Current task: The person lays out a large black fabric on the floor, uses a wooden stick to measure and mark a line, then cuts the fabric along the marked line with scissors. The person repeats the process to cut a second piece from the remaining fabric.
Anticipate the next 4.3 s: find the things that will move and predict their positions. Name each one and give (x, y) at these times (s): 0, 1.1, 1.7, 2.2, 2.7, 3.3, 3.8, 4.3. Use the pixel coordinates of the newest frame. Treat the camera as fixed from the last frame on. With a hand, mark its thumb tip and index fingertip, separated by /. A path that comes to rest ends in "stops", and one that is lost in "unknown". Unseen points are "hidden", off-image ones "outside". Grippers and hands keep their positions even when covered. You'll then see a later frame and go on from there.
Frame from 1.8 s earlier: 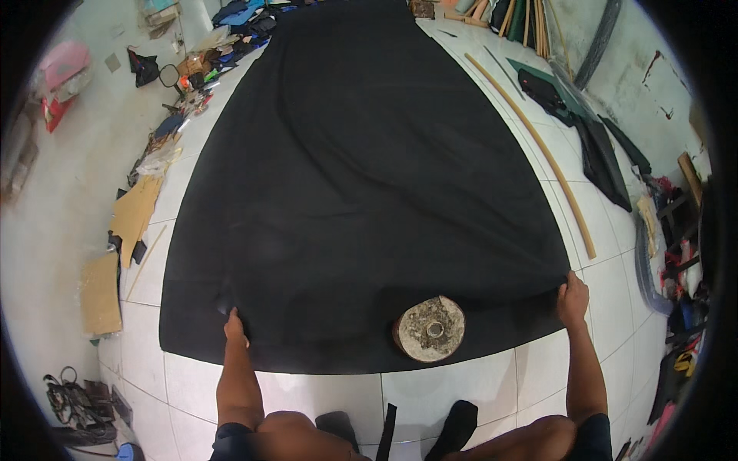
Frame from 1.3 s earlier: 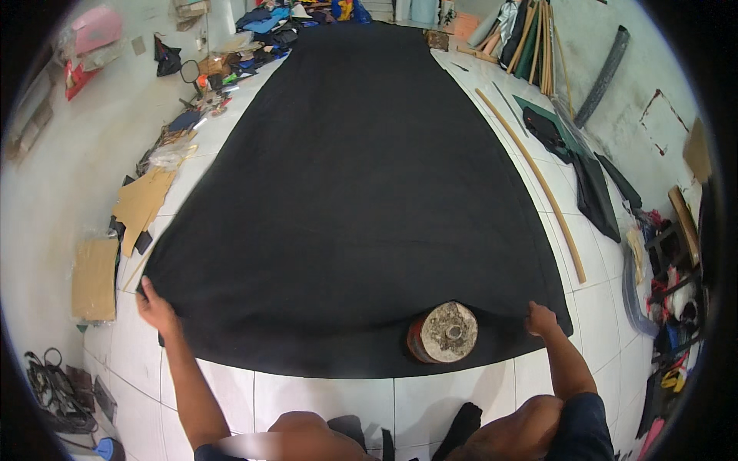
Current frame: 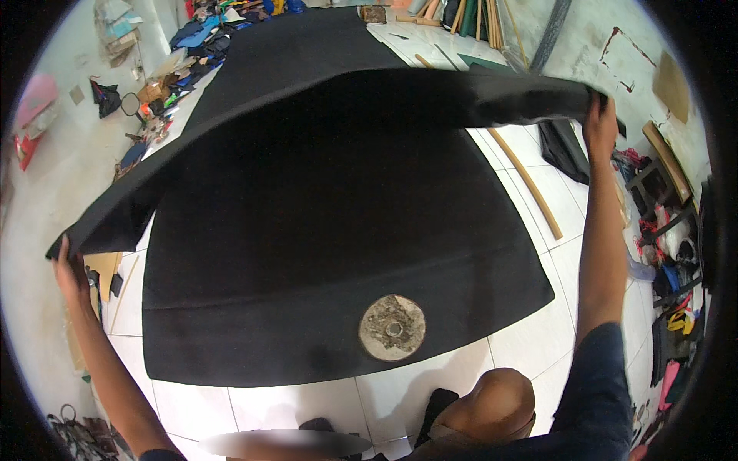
large black fabric sheet: (334, 133) (352, 222) (319, 280) (325, 277) (328, 304) stops
left hand: (72, 244)/(74, 241) (191, 404)/(195, 402) outside outside outside (336, 347)/(336, 342) (224, 393)/(225, 389) (228, 348)/(240, 354)
right hand: (587, 100)/(592, 98) (512, 307)/(517, 299) (507, 304)/(515, 290) (508, 304)/(517, 287) (472, 288)/(479, 273) (444, 391)/(451, 389) (439, 340)/(443, 338) (389, 338)/(393, 321)

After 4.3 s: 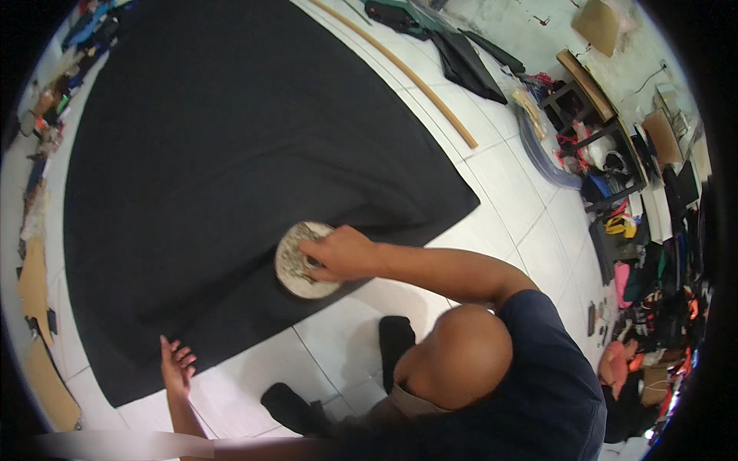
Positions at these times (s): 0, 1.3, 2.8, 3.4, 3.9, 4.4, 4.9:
large black fabric sheet: (219, 133) (250, 111) (261, 120) (267, 119) (265, 123) (279, 124) (278, 121)
worn red tin can: (309, 260) (350, 358) stops
left hand: (164, 342)/(178, 345) (168, 328)/(171, 329) (174, 364)/(176, 363) (172, 373)/(166, 368) (177, 370)/(175, 371) (174, 369)/(180, 372) (177, 370)/(175, 369)
right hand: (313, 277)/(313, 257) (437, 205)/(436, 217) (458, 211)/(461, 218) (481, 147)/(479, 152) (471, 206)/(474, 214) (469, 207)/(478, 211) (467, 217)/(475, 219)

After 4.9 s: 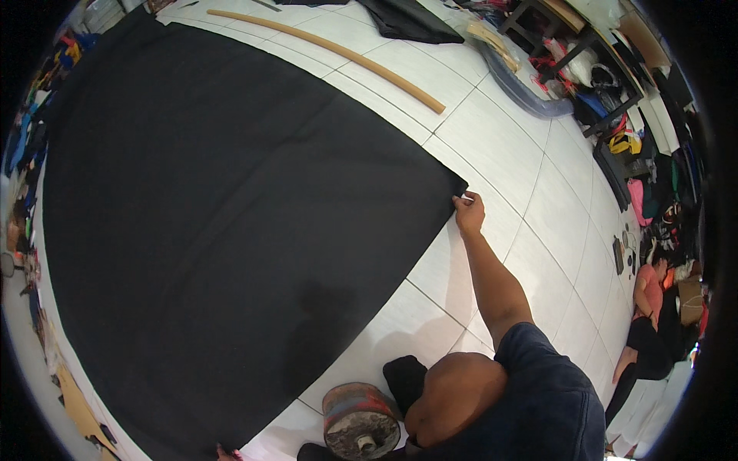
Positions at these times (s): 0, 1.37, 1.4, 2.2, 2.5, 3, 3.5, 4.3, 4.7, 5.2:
large black fabric sheet: (196, 184) (198, 190) (198, 190) (234, 255) (221, 261) (177, 296) (136, 321) (149, 295) (194, 199) (194, 199)
left hand: (222, 445)/(220, 442) (222, 443)/(220, 441) (222, 443)/(220, 441) (225, 443)/(231, 446) (228, 441)/(233, 445) (218, 441)/(224, 441) (193, 457)/(190, 457) outside outside (266, 426)/(240, 416)
right hand: (455, 197)/(465, 195) (435, 190)/(447, 175) (434, 190)/(445, 174) (398, 241)/(399, 214) (400, 236)/(400, 210) (363, 279)/(351, 254) (355, 305)/(345, 258) (355, 308)/(351, 254) (352, 315)/(350, 262) (355, 302)/(343, 271)

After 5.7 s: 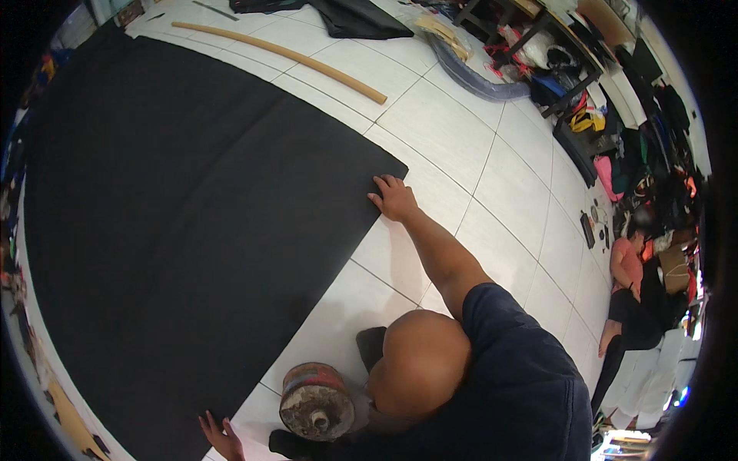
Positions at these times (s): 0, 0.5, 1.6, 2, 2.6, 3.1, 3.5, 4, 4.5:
large black fabric sheet: (161, 196) (161, 196) (186, 232) (199, 251) (124, 216) stops
worn red tin can: (316, 402) (316, 402) (316, 402) (316, 402) (316, 402) (304, 395) (229, 351) (225, 348) (224, 344)
left hand: (226, 419)/(206, 411) (227, 419)/(206, 411) (229, 422)/(207, 413) (232, 421)/(210, 413) (235, 410)/(209, 403) (239, 404)/(209, 394) (240, 406)/(210, 396) (177, 374)/(176, 373) outside
right hand: (371, 196)/(378, 177) (377, 181)/(389, 164) (395, 160)/(408, 156) (399, 160)/(408, 149) (303, 312)/(286, 298) (320, 404)/(310, 391) (242, 364)/(244, 347) (248, 371)/(236, 354) (566, 298)/(563, 298)

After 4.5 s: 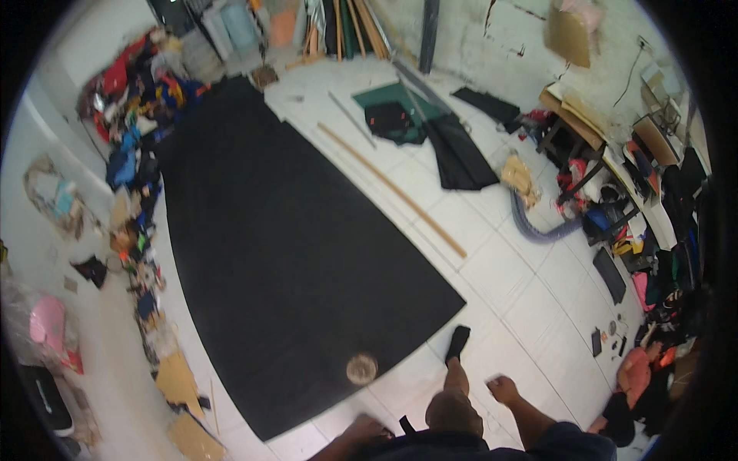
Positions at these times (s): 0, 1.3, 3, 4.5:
large black fabric sheet: (271, 236) (271, 236) (271, 236) (271, 148)
left hand: (382, 422)/(380, 413) (357, 139)/(353, 149) (308, 62)/(310, 66) (315, 158)/(320, 159)
right hand: (485, 384)/(492, 385) (498, 201)/(500, 205) (300, 53)/(301, 55) (257, 106)/(257, 108)

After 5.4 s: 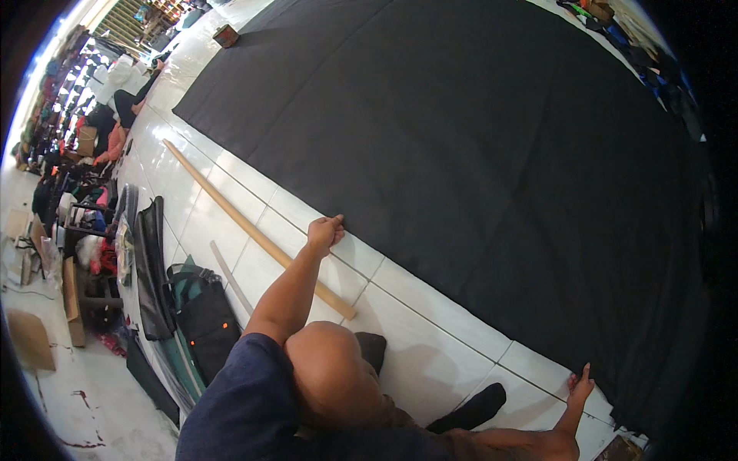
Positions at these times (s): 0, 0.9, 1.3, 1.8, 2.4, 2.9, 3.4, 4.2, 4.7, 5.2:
large black fabric sheet: (461, 144) (553, 219) (536, 222) (538, 225) (468, 110) (442, 100) (438, 102) (437, 101) (561, 65) (561, 65)
left hand: (341, 216)/(338, 223) (290, 155)/(293, 157) (326, 208)/(325, 212) (327, 211)/(322, 216) (356, 213)/(352, 220) (371, 225)/(369, 231) (371, 228)/(368, 235) (368, 233)/(365, 244) (157, 307)/(78, 263) outside
right hand: (590, 362)/(584, 372) (656, 355)/(654, 344) (588, 367)/(583, 377) (583, 369)/(578, 382) (584, 372)/(573, 385) (497, 329)/(502, 311) (502, 333)/(506, 318) (500, 333)/(505, 318) (501, 335)/(507, 320) (506, 341)/(512, 324)

